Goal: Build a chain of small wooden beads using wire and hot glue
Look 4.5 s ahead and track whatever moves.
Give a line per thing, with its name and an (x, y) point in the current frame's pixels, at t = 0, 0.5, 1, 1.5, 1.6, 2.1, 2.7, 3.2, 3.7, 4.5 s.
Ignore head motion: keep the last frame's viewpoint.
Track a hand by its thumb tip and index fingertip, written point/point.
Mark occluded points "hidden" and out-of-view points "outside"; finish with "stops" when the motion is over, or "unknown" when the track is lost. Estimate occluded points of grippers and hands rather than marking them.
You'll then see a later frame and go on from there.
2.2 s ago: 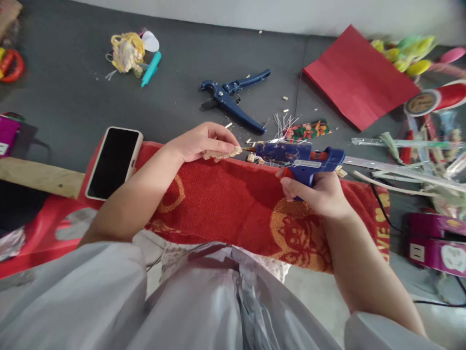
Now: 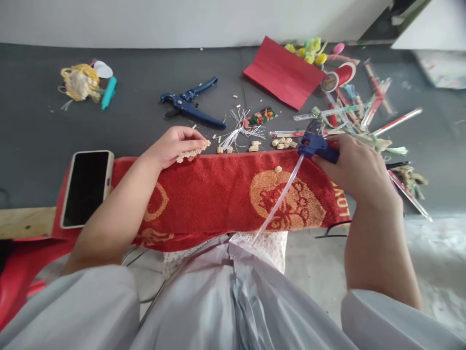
blue hot glue gun: (315, 143) (314, 147) (311, 148) (300, 148) stops
wooden bead chain on a thin stick: (193, 152) (196, 156) (197, 157) (197, 157) (198, 157) (200, 158) (199, 161) stops
small wooden bead piece: (278, 169) (278, 169) (278, 169) (276, 164) (268, 161) (222, 149) (221, 154) (221, 157) stops
left hand: (209, 147)/(204, 144) (211, 152)/(206, 147) (213, 152)/(208, 149) (214, 153)/(209, 149) (214, 154)/(210, 150) (216, 151)/(212, 151) (215, 157)/(212, 156) stops
right hand: (316, 157)/(322, 145) (317, 159)/(319, 150) (309, 160)/(310, 152) (281, 168)/(273, 165) (275, 166)/(265, 163) (222, 153)/(219, 150) (221, 156)/(218, 155) (221, 159)/(217, 158) stops

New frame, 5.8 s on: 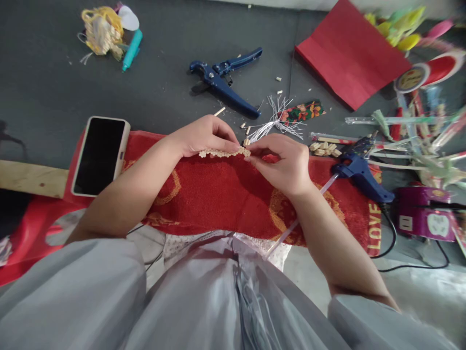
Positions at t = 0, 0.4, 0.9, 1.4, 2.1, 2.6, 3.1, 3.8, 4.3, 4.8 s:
left hand: (241, 151)/(238, 151) (241, 152)/(238, 153) (239, 156)/(236, 156) (238, 157)/(235, 156) (243, 127)/(239, 151) (239, 123)/(236, 151) (241, 122)/(237, 151) (239, 123)/(238, 152) (237, 125)/(236, 150) (238, 132)/(237, 152)

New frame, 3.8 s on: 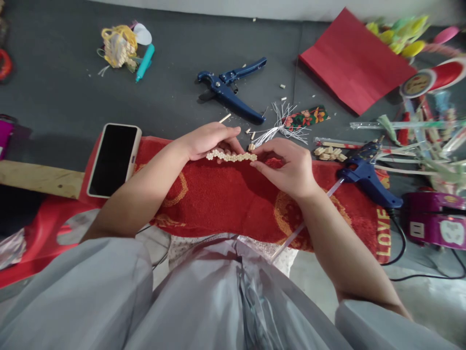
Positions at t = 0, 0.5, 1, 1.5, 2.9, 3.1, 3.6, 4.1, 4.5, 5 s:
left hand: (244, 128)/(243, 156) (242, 130)/(242, 154) (243, 137)/(242, 156) (245, 137)/(243, 156) (246, 149)/(242, 160) (245, 160)/(243, 161) (248, 161)/(242, 162) (245, 164)/(243, 162) (248, 166)/(244, 164) (250, 161)/(246, 158)

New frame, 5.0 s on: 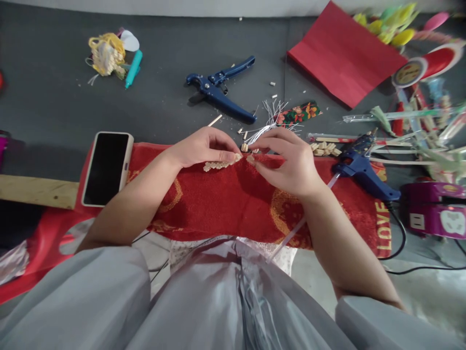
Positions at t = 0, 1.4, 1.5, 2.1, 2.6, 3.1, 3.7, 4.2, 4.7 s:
wooden bead chain on a thin stick: (222, 163) (232, 169) (232, 168) (231, 169) stops
left hand: (242, 162)/(238, 160) (258, 159)/(249, 160) (257, 159)/(249, 160) (259, 160)/(250, 160) (258, 160)/(250, 160) (258, 163)/(249, 162) (260, 165)/(245, 166) (259, 162)/(249, 160) (258, 168)/(248, 167)
right hand: (252, 159)/(248, 152) (253, 161)/(250, 161) (250, 159)/(248, 156) (253, 158)/(248, 161) (249, 161)/(252, 161) (253, 160)/(251, 164) (253, 161)/(256, 168) (251, 165)/(249, 163) (253, 164)/(253, 171)

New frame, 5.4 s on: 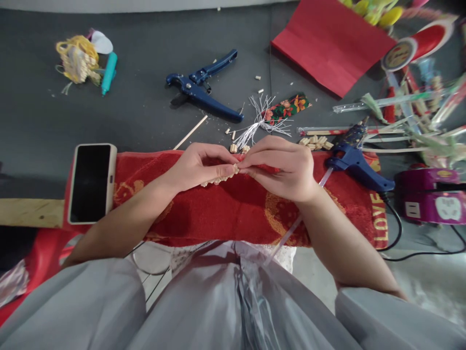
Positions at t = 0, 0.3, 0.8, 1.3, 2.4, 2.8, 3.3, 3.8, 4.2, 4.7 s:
wooden bead chain on a thin stick: (219, 179) (220, 179) (221, 174) (216, 173) (214, 165) (215, 167) (220, 176) (218, 172) stops
small wooden bead piece: hidden hidden (246, 163) hidden (242, 160) (240, 157) (249, 151) (246, 154) stops
left hand: (246, 172)/(237, 170) (245, 172)/(237, 171) (242, 165)/(238, 162) (245, 165)/(235, 166) (235, 155)/(231, 155) (236, 157)/(233, 152) (232, 170)/(239, 161) (239, 164)/(237, 157) (239, 164)/(236, 157) (239, 161)/(234, 157)
right hand: (242, 171)/(238, 172) (245, 164)/(246, 170) (259, 138)/(260, 148) (231, 172)/(229, 160) (246, 165)/(242, 163) (238, 162)/(240, 157) (251, 157)/(249, 146) (238, 161)/(243, 154) (240, 160)/(241, 147) (238, 159)/(243, 152)

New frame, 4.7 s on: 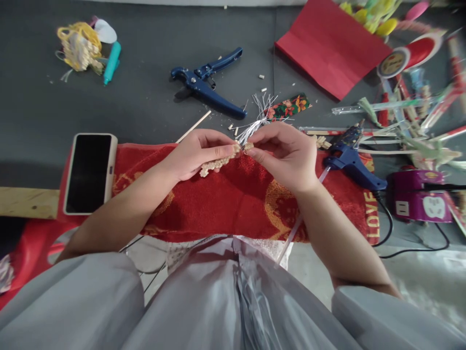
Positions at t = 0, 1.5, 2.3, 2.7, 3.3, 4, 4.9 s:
wooden bead chain on a thin stick: (219, 162) (211, 164) stops
small wooden bead piece: (248, 147) (232, 162) stops
left hand: (243, 154)/(237, 151) (232, 160)/(231, 159) (231, 161)/(231, 159) stops
right hand: (243, 151)/(247, 146) (231, 167)/(245, 150) (228, 169)/(243, 153) (228, 170)/(245, 152) (229, 169)/(245, 153) (231, 167)/(245, 152) (232, 167)/(244, 153)

